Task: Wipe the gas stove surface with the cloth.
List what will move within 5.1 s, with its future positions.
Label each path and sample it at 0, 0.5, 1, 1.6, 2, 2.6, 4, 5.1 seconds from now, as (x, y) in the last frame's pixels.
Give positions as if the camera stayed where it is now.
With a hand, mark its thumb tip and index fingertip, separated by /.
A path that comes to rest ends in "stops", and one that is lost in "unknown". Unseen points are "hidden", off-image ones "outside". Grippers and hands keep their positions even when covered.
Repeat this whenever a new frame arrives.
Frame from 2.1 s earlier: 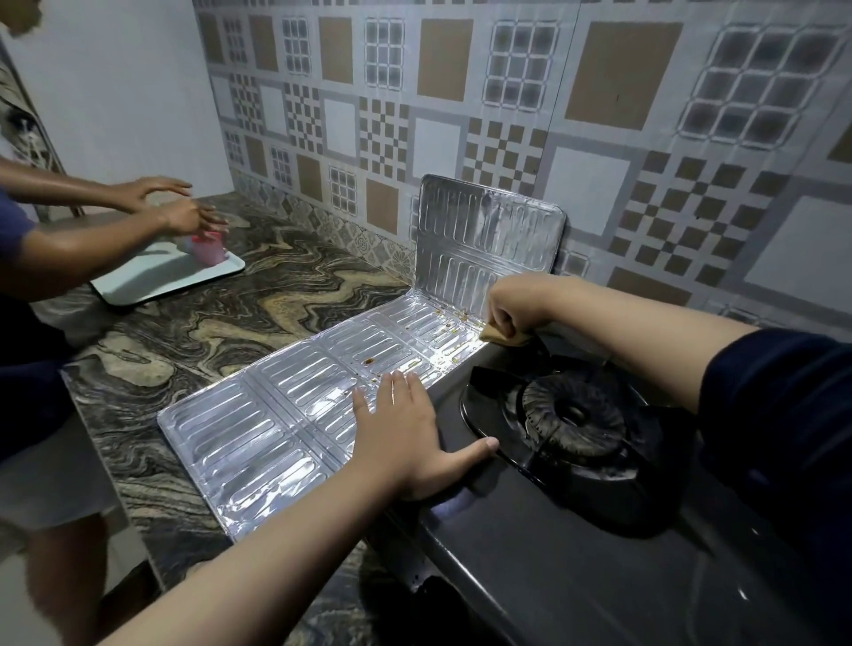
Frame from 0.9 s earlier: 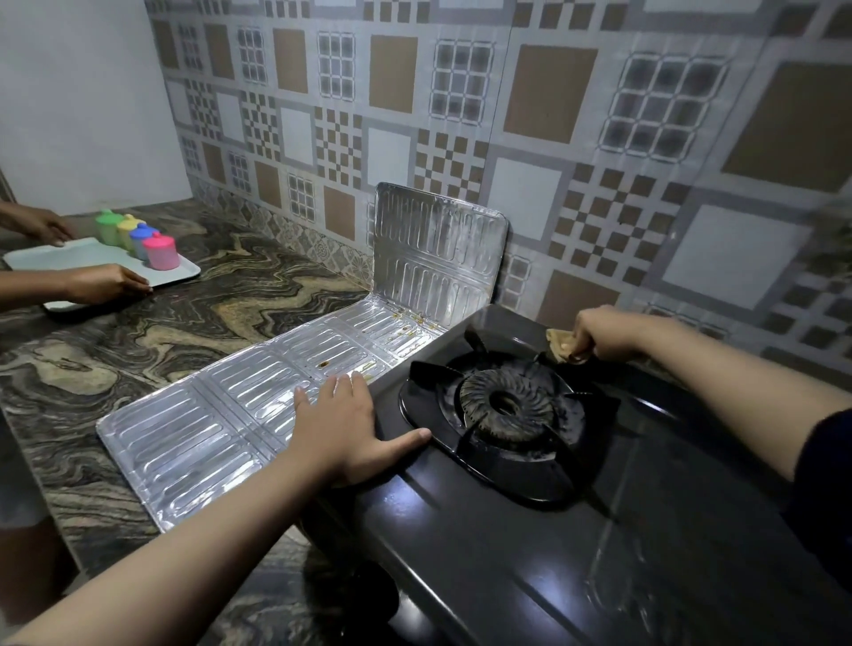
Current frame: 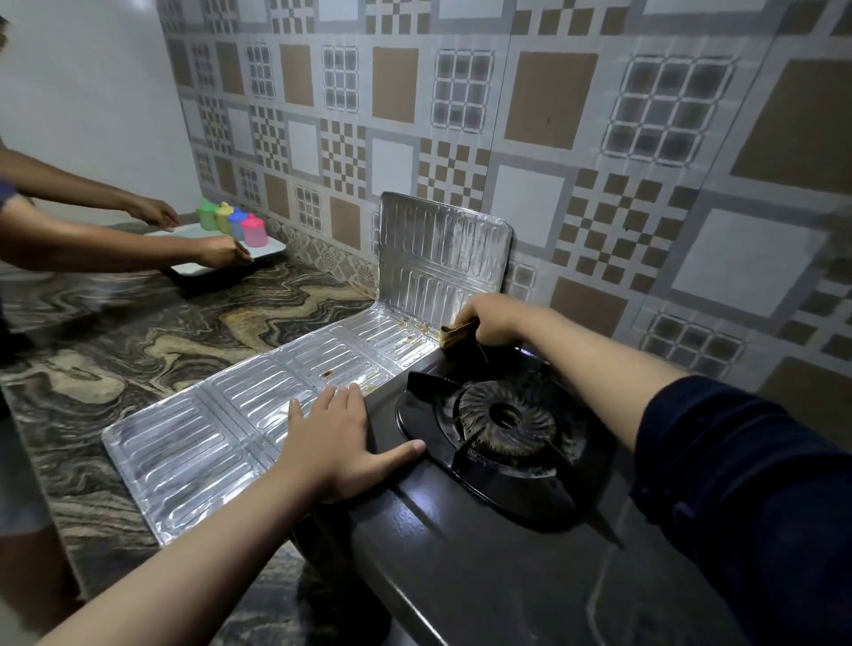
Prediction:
brown cloth: (459, 334) (476, 326) (557, 352) (575, 365) (622, 372) (460, 330) (574, 357) (628, 416)
left hand: (424, 444)/(362, 386) (423, 445)/(363, 394) (424, 446)/(361, 398) (425, 445)/(361, 407) (426, 449)/(360, 400) (422, 447)/(364, 390) (421, 445)/(360, 404) (417, 440)/(355, 400)
right hand: (488, 328)/(453, 331) (497, 326)/(488, 335) (569, 346)/(556, 356) (577, 360)/(571, 365) (623, 353)/(613, 362) (502, 329)/(461, 343) (615, 377)/(581, 356) (645, 460)/(641, 442)

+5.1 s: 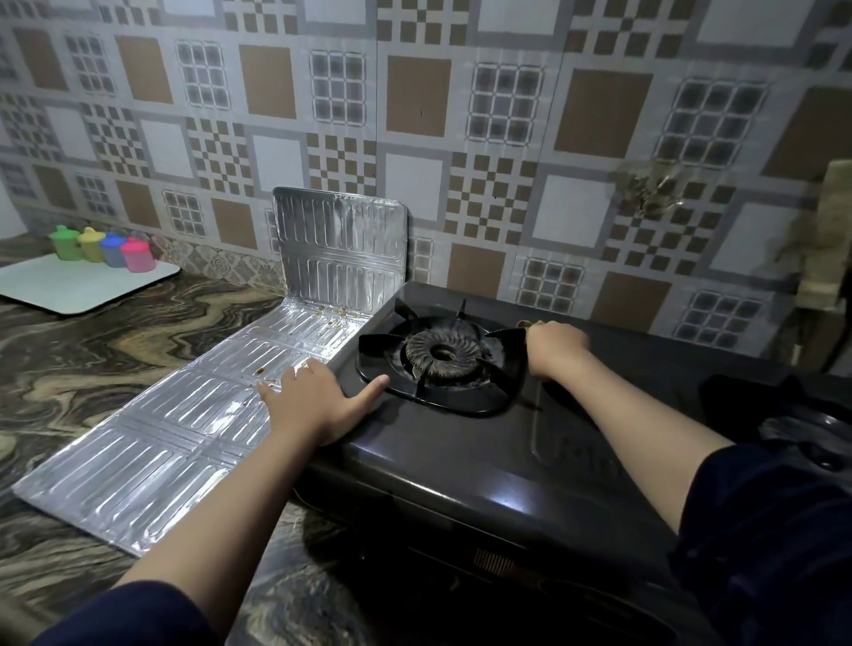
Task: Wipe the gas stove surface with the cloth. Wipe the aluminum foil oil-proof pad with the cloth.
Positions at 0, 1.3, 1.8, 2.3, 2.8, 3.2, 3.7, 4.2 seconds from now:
brown cloth: (527, 328) (215, 351) (137, 398) (53, 455) (150, 521) (163, 496) (45, 460) (154, 507)
aluminum foil oil-proof pad: (270, 362) (270, 362) (270, 362) (255, 365) (256, 369) (254, 373) (239, 381) (238, 382)
left hand: (387, 380)/(317, 372) (157, 429)/(121, 416) (82, 499)/(19, 467) (85, 512)/(8, 463) (84, 513)/outside (74, 534)/outside (101, 545)/(19, 491) (98, 549)/(14, 493)
right hand: (543, 353)/(538, 344) (196, 347)/(210, 348) (124, 402)/(133, 400) (77, 458)/(51, 442) (179, 501)/(135, 515) (187, 463)/(145, 507) (89, 457)/(32, 451) (180, 493)/(137, 514)

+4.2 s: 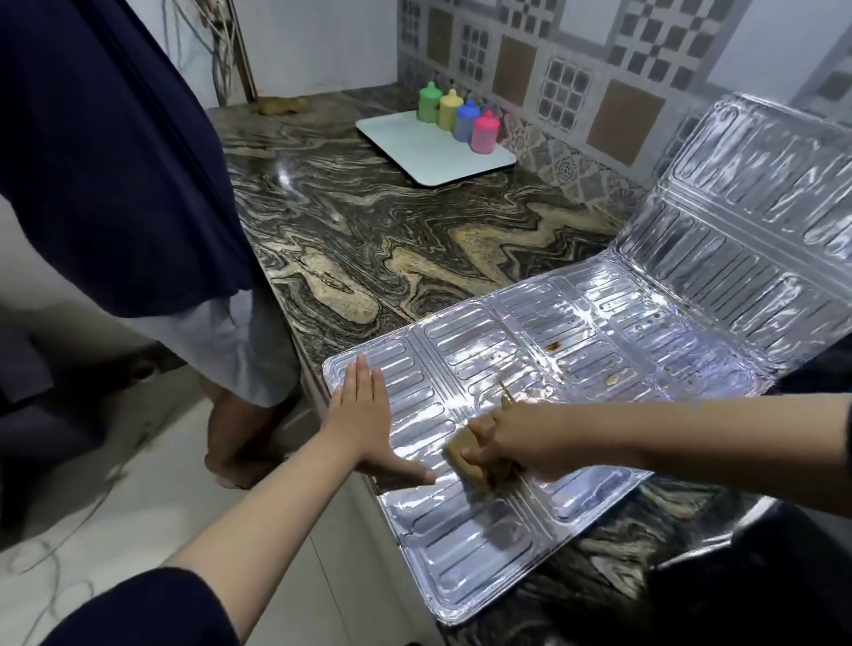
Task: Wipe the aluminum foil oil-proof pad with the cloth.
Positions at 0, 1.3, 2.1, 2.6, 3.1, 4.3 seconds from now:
brown cloth: (477, 454) (438, 373) (537, 442) (450, 312) (498, 367) (432, 319)
aluminum foil oil-proof pad: (592, 357) (571, 362) (583, 365) (574, 365) (578, 371) (545, 379)
left hand: (435, 480)/(377, 365) (459, 481)/(391, 366) (455, 488)/(393, 367) (514, 452)/(447, 348) (512, 450)/(441, 348) (477, 476)/(425, 363)
right hand: (505, 458)/(459, 448) (471, 380)/(431, 358) (563, 428)/(510, 449) (475, 309)/(448, 296) (530, 375)/(486, 355) (463, 322)/(422, 300)

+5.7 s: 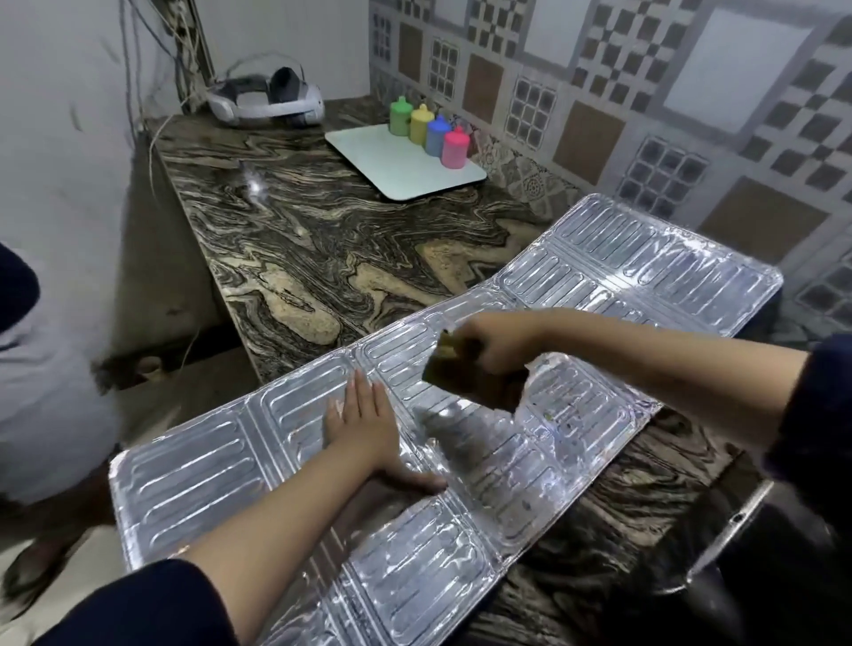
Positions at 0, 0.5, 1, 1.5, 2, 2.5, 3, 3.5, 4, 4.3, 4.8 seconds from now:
brown cloth: (471, 372) (414, 351) (398, 351) (489, 486) (538, 459) (407, 314) (411, 328) (456, 382) (568, 507) (561, 465) (401, 335)
aluminum foil oil-proof pad: (513, 400) (511, 392) (497, 397) (483, 392) (464, 405) (461, 403) (467, 404) (471, 420) (462, 414) (452, 421) (454, 424)
left hand: (445, 490)/(373, 378) (447, 491)/(371, 379) (449, 486)/(367, 379) (447, 495)/(368, 378) (428, 509)/(351, 387) (455, 481)/(377, 373) (456, 480)/(376, 372) (456, 477)/(372, 372) (457, 479)/(372, 372) (436, 498)/(359, 380) (421, 512)/(375, 384)
right hand: (485, 364)/(460, 364) (424, 351)/(428, 328) (413, 376)/(411, 352) (515, 488)/(472, 476) (554, 439)/(505, 449) (439, 324)/(401, 299) (425, 347)/(395, 307) (492, 396)/(433, 370) (628, 521)/(547, 511) (594, 450)/(553, 461) (437, 339)/(393, 317)

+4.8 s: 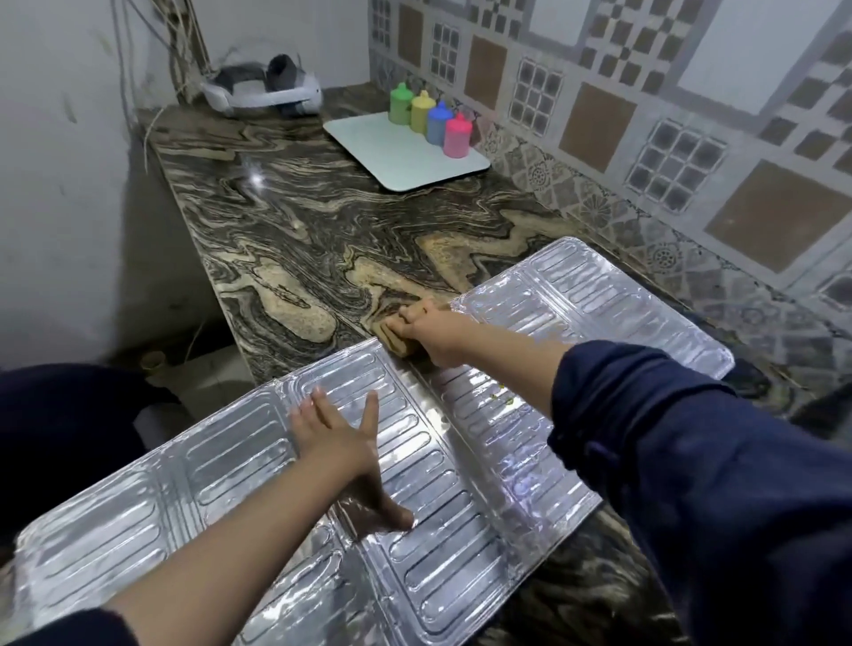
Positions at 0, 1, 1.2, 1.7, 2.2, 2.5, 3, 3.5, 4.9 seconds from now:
brown cloth: (397, 333) (481, 418) (537, 482) (565, 447) (418, 330) (435, 344) (491, 408) (573, 492) (536, 429)
aluminum foil oil-proof pad: (450, 426) (437, 424) (439, 433) (426, 445) (417, 459) (418, 453) (413, 451) (415, 458) (419, 474)
left hand: (414, 519)/(368, 385) (468, 444)/(387, 355) (469, 446)/(387, 356) (450, 467)/(369, 370) (443, 471)/(371, 372) (442, 470)/(368, 371) (442, 470)/(367, 370) (442, 471)/(366, 371) (447, 492)/(392, 374)
right hand: (434, 337)/(388, 314) (531, 424)/(463, 406) (593, 492)/(519, 480) (605, 443)/(561, 457) (452, 337)/(411, 309) (474, 365)/(428, 325) (540, 409)/(474, 395) (627, 473)/(594, 488) (578, 443)/(522, 411)

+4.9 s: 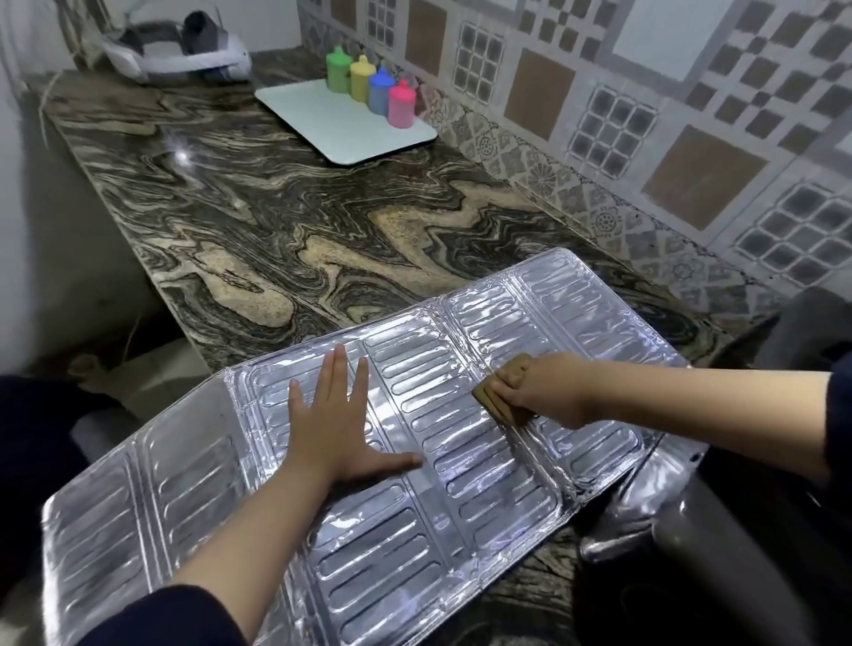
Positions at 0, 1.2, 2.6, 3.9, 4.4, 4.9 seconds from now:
brown cloth: (505, 392) (375, 310) (532, 403) (455, 270) (556, 357) (408, 331)
aluminum foil oil-proof pad: (397, 446) (311, 449) (307, 442) stops
left hand: (425, 459)/(361, 352) (343, 450)/(264, 355) (404, 386)/(354, 337) stops
right hand: (543, 400)/(490, 376) (397, 317)/(357, 290) (568, 387)/(528, 408) (494, 279)/(443, 260) (604, 348)/(549, 359) (443, 318)/(384, 306)

